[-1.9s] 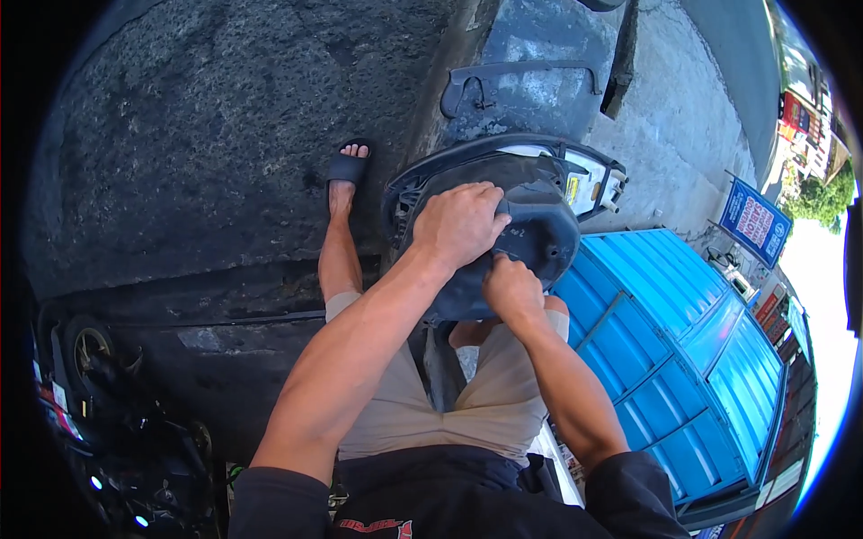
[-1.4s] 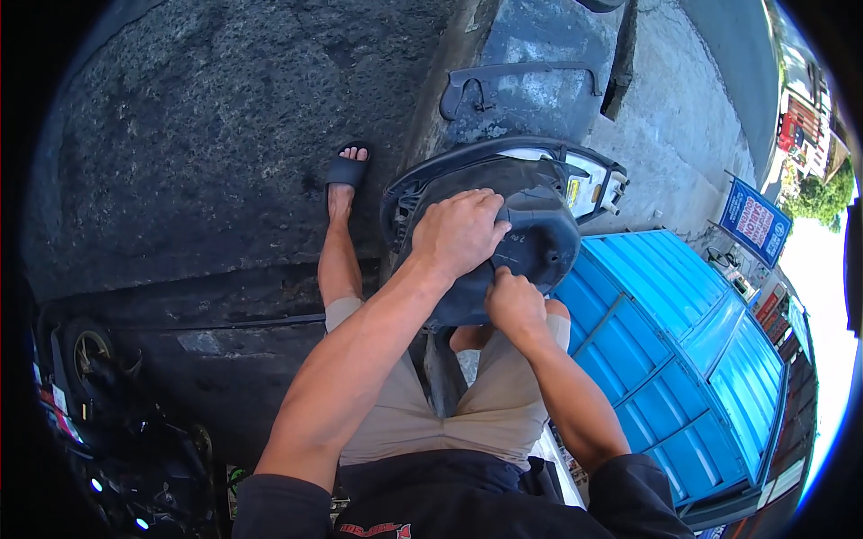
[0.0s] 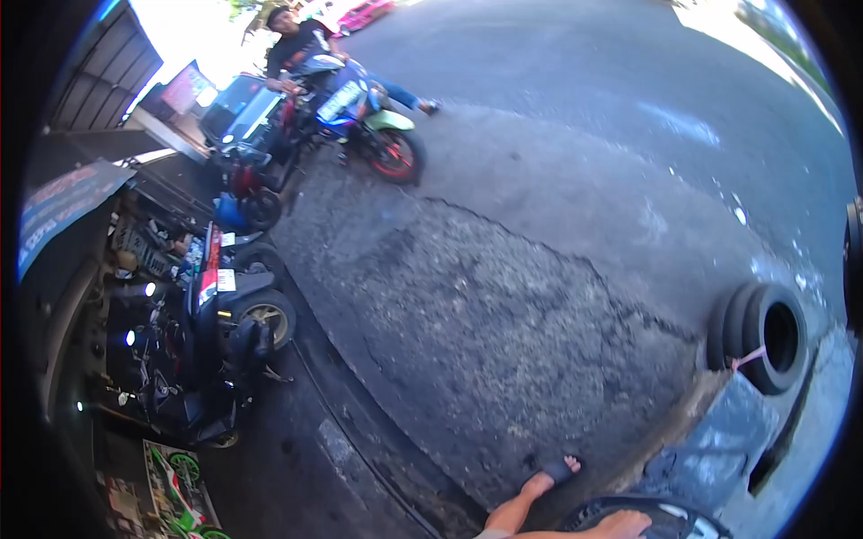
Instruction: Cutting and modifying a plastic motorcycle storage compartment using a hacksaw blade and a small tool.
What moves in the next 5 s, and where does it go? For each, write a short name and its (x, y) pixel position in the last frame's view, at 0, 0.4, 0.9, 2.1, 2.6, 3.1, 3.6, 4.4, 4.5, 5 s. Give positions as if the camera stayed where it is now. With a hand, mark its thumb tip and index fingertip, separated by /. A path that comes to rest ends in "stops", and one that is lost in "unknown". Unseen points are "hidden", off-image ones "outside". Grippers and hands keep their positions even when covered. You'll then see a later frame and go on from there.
black plastic motorcycle storage compartment with seat base: (661, 520) (645, 507) (633, 509) hidden outside stops
left hand: (644, 538)/(640, 528) (646, 532)/(645, 516) (647, 531)/(643, 518) (424, 459)/(421, 454) (520, 471)/(513, 468) (629, 530)/(639, 496) (490, 445)/(477, 444) outside outside outside
right hand: outside outside outside (597, 521)/(602, 522) (609, 532)/(619, 533) (649, 475)/(630, 473) (619, 522)/(629, 527) outside outside outside

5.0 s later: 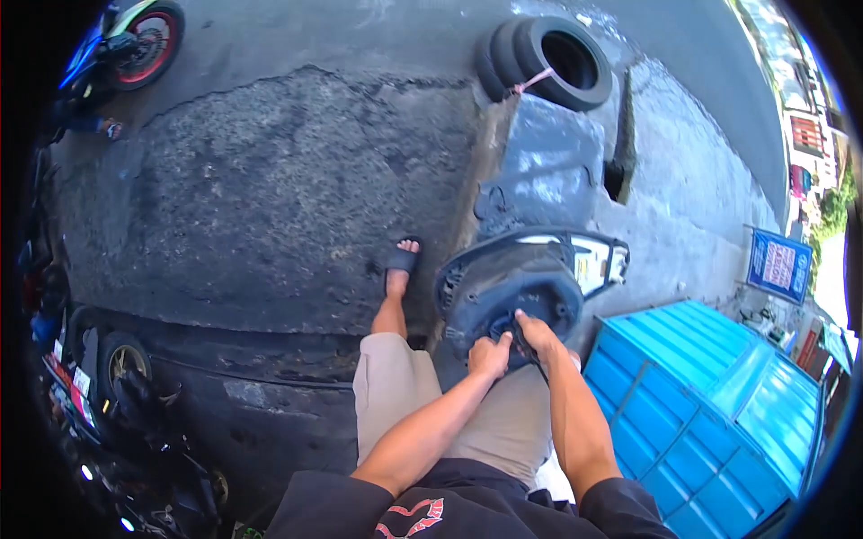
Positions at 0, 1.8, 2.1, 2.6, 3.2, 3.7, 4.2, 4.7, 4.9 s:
black plastic motorcycle storage compartment with seat base: (523, 294) (533, 288) (530, 286) (514, 284) (519, 255) (511, 250) (511, 254) (486, 248) (507, 256)
left hand: (508, 330)/(501, 351) (512, 302)/(496, 268) (512, 301)/(496, 268) (504, 295)/(484, 273) (452, 258)/(453, 241) (424, 253)/(429, 237) (453, 272)/(438, 239) (487, 283)/(472, 257) (520, 299)/(501, 267)
right hand: (519, 312)/(515, 331) (520, 346)/(527, 349) (518, 343)/(526, 342) (506, 349)/(515, 338) (513, 327)/(524, 329) (504, 330)/(514, 325) (503, 333)/(517, 327) (506, 321)/(518, 330) (514, 321)/(525, 329)

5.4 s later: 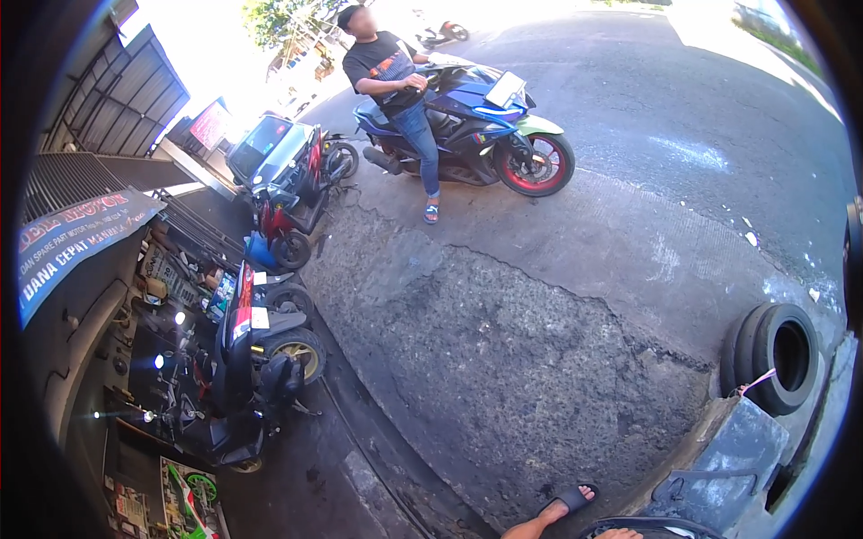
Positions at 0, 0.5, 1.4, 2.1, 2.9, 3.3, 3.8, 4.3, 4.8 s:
black plastic motorcycle storage compartment with seat base: (650, 531) (655, 532) (652, 528) outside outside outside outside outside outside
left hand: outside/(639, 538) (595, 497)/(606, 490) (591, 497)/(601, 489) outside outside outside/(639, 538) outside outside outside/(651, 535)

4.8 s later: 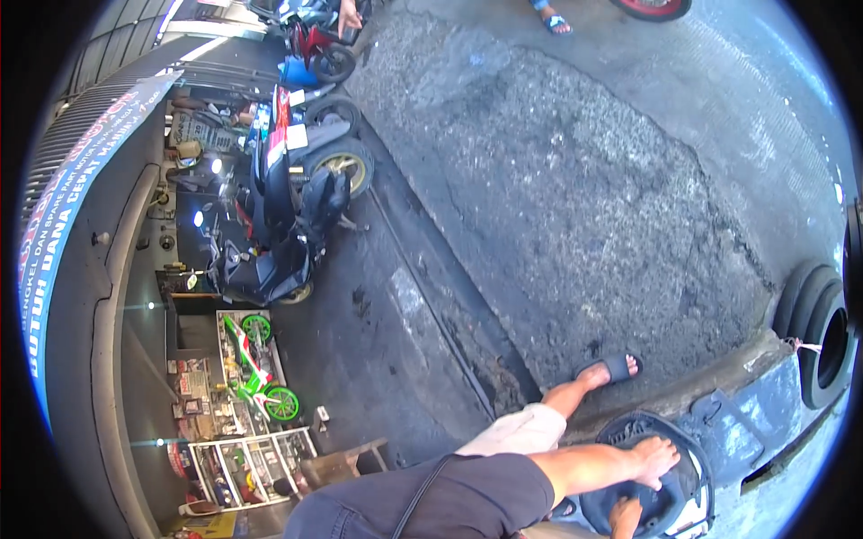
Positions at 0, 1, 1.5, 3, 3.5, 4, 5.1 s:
right hand: (624, 497)/(625, 503) (608, 497)/(604, 499) (600, 506)/(600, 508) (599, 508)/(598, 513) (595, 510)/(596, 513) stops

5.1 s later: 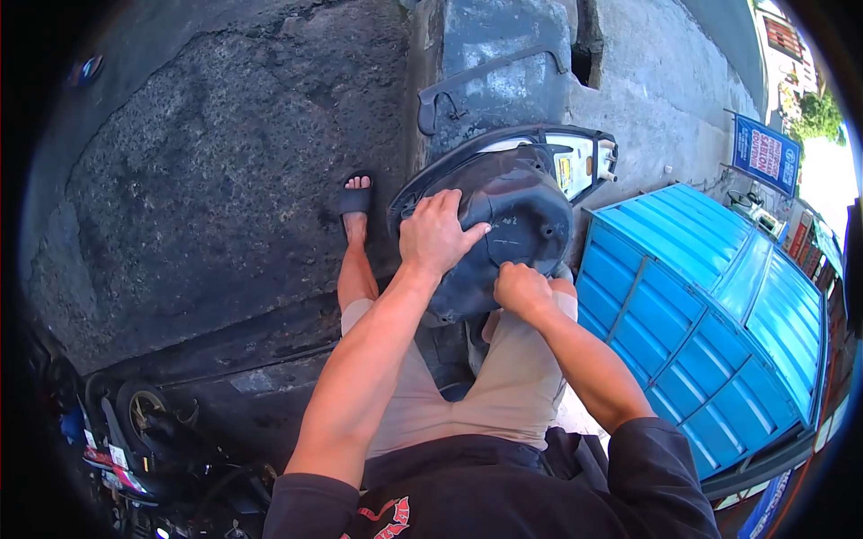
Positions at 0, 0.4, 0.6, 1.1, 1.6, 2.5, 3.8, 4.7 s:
black plastic motorcycle storage compartment with seat base: (502, 218) (499, 222) (501, 224) (508, 223) (515, 227) (509, 220) (525, 214) (522, 214)
hacksaw blade: (495, 264) (496, 270) (491, 263) (512, 282) (504, 340) (471, 289) (472, 288) (470, 299)
left hand: (481, 229)/(453, 194) (476, 230)/(449, 194) (481, 232)/(452, 195) (480, 232)/(452, 194) (460, 231)/(432, 192) (490, 207)/(499, 158) (486, 228)/(511, 186) (485, 235)/(515, 194)
right hand: (506, 283)/(508, 281) (508, 291)/(508, 290) (496, 281)/(502, 278) (534, 311)/(541, 313) (493, 381)/(477, 383) (454, 312)/(441, 313) (478, 287)/(463, 298) (476, 293)/(462, 306)

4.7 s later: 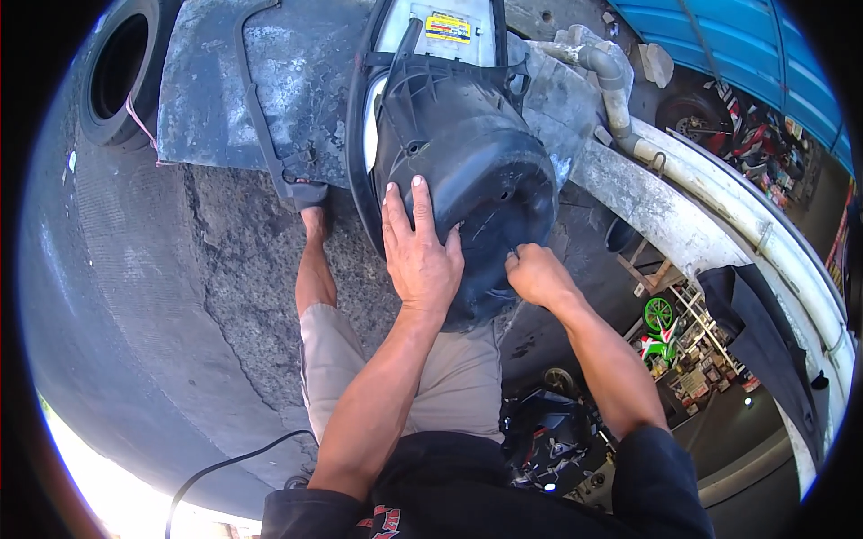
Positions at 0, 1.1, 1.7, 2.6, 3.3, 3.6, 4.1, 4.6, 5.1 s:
hacksaw blade: (512, 252) (515, 263) (505, 260) (496, 239) (504, 264) (503, 258) (491, 274) (494, 249) (511, 252)
right hand: (508, 251)/(515, 257) (504, 254)/(510, 262) (511, 266)/(516, 279) (497, 248)/(502, 257) (497, 258)/(504, 267) (496, 260)/(503, 271) (486, 267)/(492, 278) (492, 245)/(494, 258) (507, 248)/(509, 263)

